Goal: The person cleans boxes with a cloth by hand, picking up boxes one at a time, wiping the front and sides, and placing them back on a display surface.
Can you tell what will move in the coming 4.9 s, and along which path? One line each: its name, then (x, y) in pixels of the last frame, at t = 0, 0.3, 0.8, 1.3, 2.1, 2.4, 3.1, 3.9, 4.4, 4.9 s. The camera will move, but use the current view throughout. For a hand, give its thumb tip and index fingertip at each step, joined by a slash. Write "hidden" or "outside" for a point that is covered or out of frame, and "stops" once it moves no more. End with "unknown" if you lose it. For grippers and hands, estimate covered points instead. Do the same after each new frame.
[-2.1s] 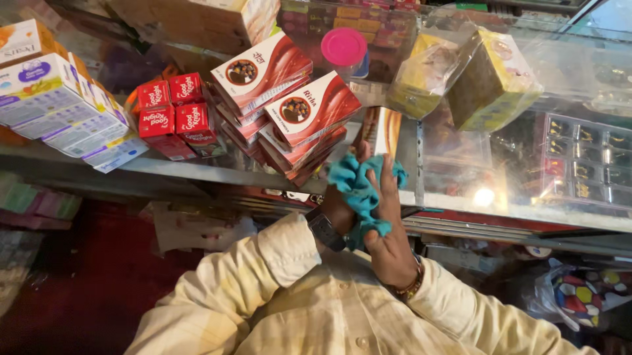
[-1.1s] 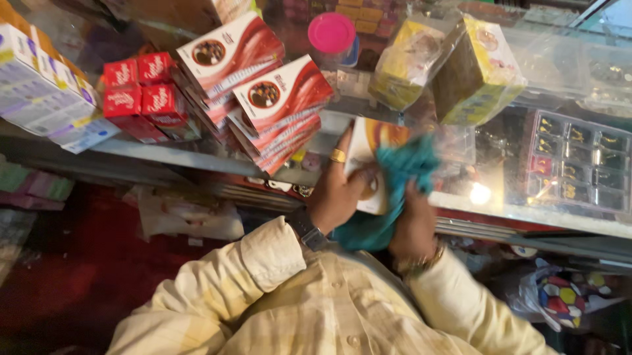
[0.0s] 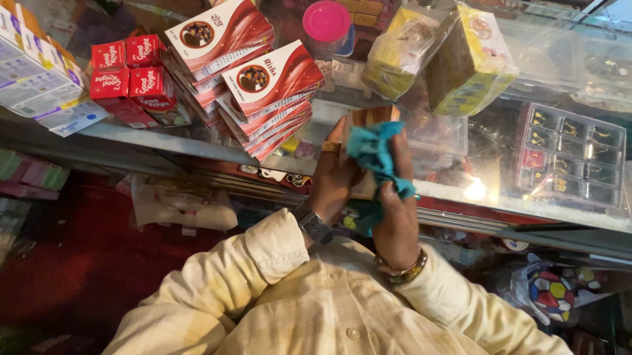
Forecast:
teal cloth: (375, 163) (377, 147) (416, 128) (365, 136) (352, 158) (368, 157) (346, 155) (447, 92) (369, 150) (375, 154)
white and gold Shikakai box: (368, 143) (359, 157) (380, 157) (355, 155) (350, 159) (356, 148) (349, 110) (374, 158) (354, 161) (356, 151)
left hand: (358, 153)/(348, 118) (354, 154)/(347, 127) (371, 179)/(378, 147) (345, 161)/(363, 153) (336, 160)/(361, 158) (345, 158)/(367, 150) (348, 149)/(359, 125) (352, 194)/(363, 139) (348, 163)/(344, 158) (343, 161)/(349, 140)
right hand: (394, 174)/(399, 130) (390, 151)/(399, 110) (409, 132)/(419, 100) (370, 159)/(368, 121) (365, 172)/(379, 132) (372, 132)/(381, 94) (353, 170)/(370, 127) (439, 108)/(445, 92) (374, 161)/(378, 143) (380, 173)/(380, 155)

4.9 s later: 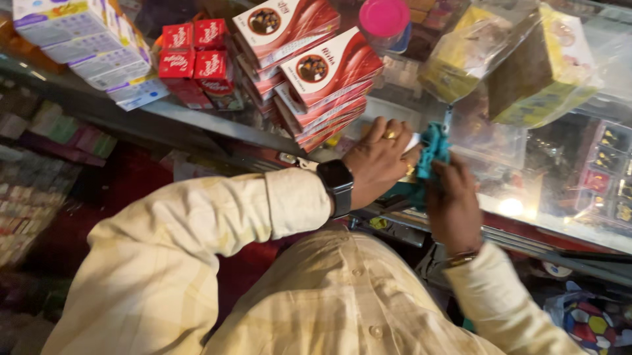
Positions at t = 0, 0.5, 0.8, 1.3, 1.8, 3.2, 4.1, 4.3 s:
teal cloth: (431, 158) (449, 161) (429, 150) (439, 165) (424, 171) (375, 123) (337, 130) (281, 217)
white and gold Shikakai box: (413, 153) (421, 166) (425, 150) (434, 120) (407, 123) (318, 153) (282, 152) (265, 53)
left hand: (398, 162)/(407, 140) (402, 167)/(419, 151) (403, 170)/(402, 158) (436, 134)/(448, 110) (411, 135)/(417, 134) (329, 173)/(335, 105) (280, 183)/(299, 116) (297, 106)/(280, 26)
right hand: (433, 178)/(437, 159) (449, 159)/(454, 141) (423, 171)/(431, 151) (426, 178)/(439, 143) (415, 193)/(423, 159) (349, 152)/(352, 108) (308, 176)/(323, 136) (302, 227)/(306, 202)

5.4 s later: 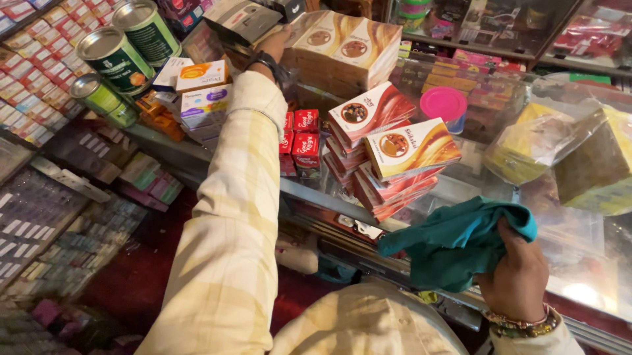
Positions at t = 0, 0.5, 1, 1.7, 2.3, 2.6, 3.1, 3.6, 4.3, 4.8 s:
teal cloth: (459, 240) (468, 245) (537, 286) (575, 297) (527, 277) (525, 277) (525, 273) (539, 272) (568, 285) (577, 296)
plastic-wrapped pack of Shikakai boxes: (341, 51) (421, 81) (611, 152) (593, 233) (598, 231) (602, 235) (608, 229) (614, 229) (623, 230) outside
white and gold Shikakai box: hidden hidden hidden (530, 220) (537, 215) (541, 215) (548, 212) (559, 212) (562, 218) (513, 230)
right hand: (475, 261)/(500, 220) (492, 260)/(512, 224) outside/(576, 230) (567, 294)/(593, 267) (513, 272)/(542, 263) (522, 265)/(540, 258) (522, 263)/(541, 257) (529, 256)/(555, 248) (588, 248)/(604, 257) (611, 271)/(628, 266)

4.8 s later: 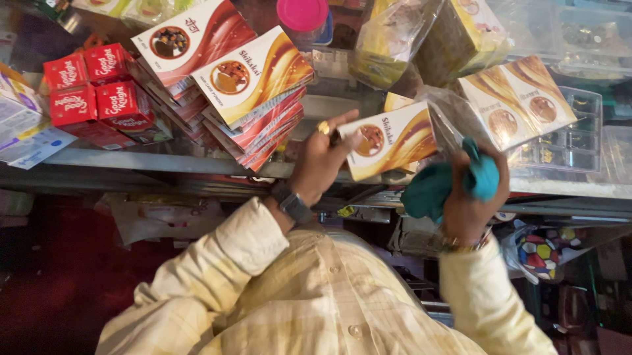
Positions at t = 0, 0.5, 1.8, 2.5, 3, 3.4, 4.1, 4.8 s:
teal cloth: (446, 185) (358, 188) (316, 206) (404, 193) (446, 155) (370, 255) (443, 152) (385, 114)
white and gold Shikakai box: (388, 140) (352, 138) (301, 203) (348, 194) (350, 183) (346, 168) (348, 178) (368, 182)
left hand: (358, 142)/(358, 120) (325, 146)/(363, 159) (288, 193)/(314, 160) (347, 246)/(356, 175) (342, 207)/(358, 180) (314, 168)/(357, 148) (323, 168)/(314, 140) (360, 191)/(370, 152)
right hand: (467, 155)/(481, 146) (325, 234)/(329, 179) (316, 206)/(328, 164) (437, 184)/(429, 140) (467, 135)/(441, 107) (371, 242)/(344, 206) (465, 139)/(448, 86) (378, 143)/(373, 103)

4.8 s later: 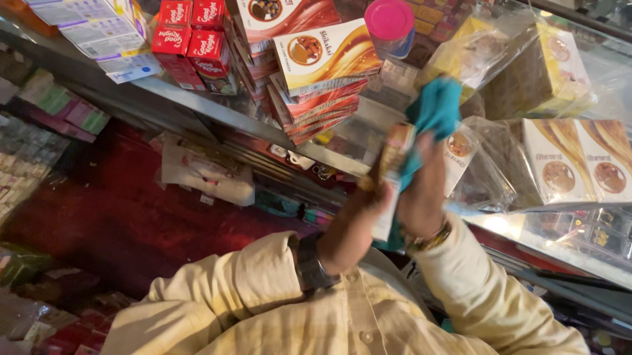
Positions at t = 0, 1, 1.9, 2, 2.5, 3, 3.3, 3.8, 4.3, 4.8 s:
teal cloth: (430, 123) (438, 167) (385, 225) (395, 225) (398, 131) (392, 173) (427, 182) (398, 223) (427, 204) (369, 213)
white and gold Shikakai box: (393, 179) (377, 171) (382, 165) (380, 161) (372, 154) (377, 189) (378, 179) (404, 151) (413, 174) (399, 129)
left hand: (383, 183)/(404, 154) (351, 146)/(391, 152) (365, 142)/(398, 150) (351, 139)/(387, 144) (386, 165)/(383, 121) (365, 210)/(372, 187) (366, 194)/(368, 167) (400, 195)/(402, 131) (391, 211)/(393, 166) (390, 167)/(398, 122)
right hand: (415, 146)/(421, 111) (437, 179)/(448, 159) (401, 242)/(386, 227) (421, 228)/(417, 214) (393, 171)/(407, 121) (404, 163)/(398, 162) (446, 123)/(430, 111) (415, 197)/(405, 164) (451, 185)/(421, 163) (400, 211)/(391, 196)

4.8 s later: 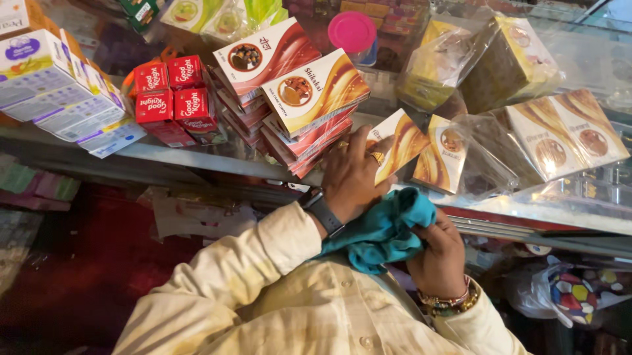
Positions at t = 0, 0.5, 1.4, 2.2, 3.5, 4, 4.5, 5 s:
teal cloth: (383, 229) (373, 222) (390, 209) (450, 227) (316, 220) (287, 215) (293, 182) (281, 182)
white and gold Shikakai box: (315, 91) (315, 91) (400, 130) (375, 139) stops
white and gold Shikakai box: (395, 144) (381, 162) (381, 162) (381, 162) hidden hidden hidden hidden
white and gold Shikakai box: (441, 153) (441, 153) (441, 153) (458, 175) (281, 181) (213, 198) (244, 216) hidden
left hand: (392, 179)/(391, 136) (330, 163)/(322, 117) (396, 165)/(385, 127) (430, 190)/(402, 150) (275, 174)/(333, 164) (266, 210)/(301, 177) (291, 219)/(299, 177) (253, 201)/(285, 162)
right hand: (413, 221)/(401, 208) (406, 215)/(399, 194) (409, 202)/(401, 180) (465, 213)/(452, 195) (305, 245)/(306, 197) (279, 237)/(296, 174) (267, 217)/(277, 169) (263, 202)/(275, 147)

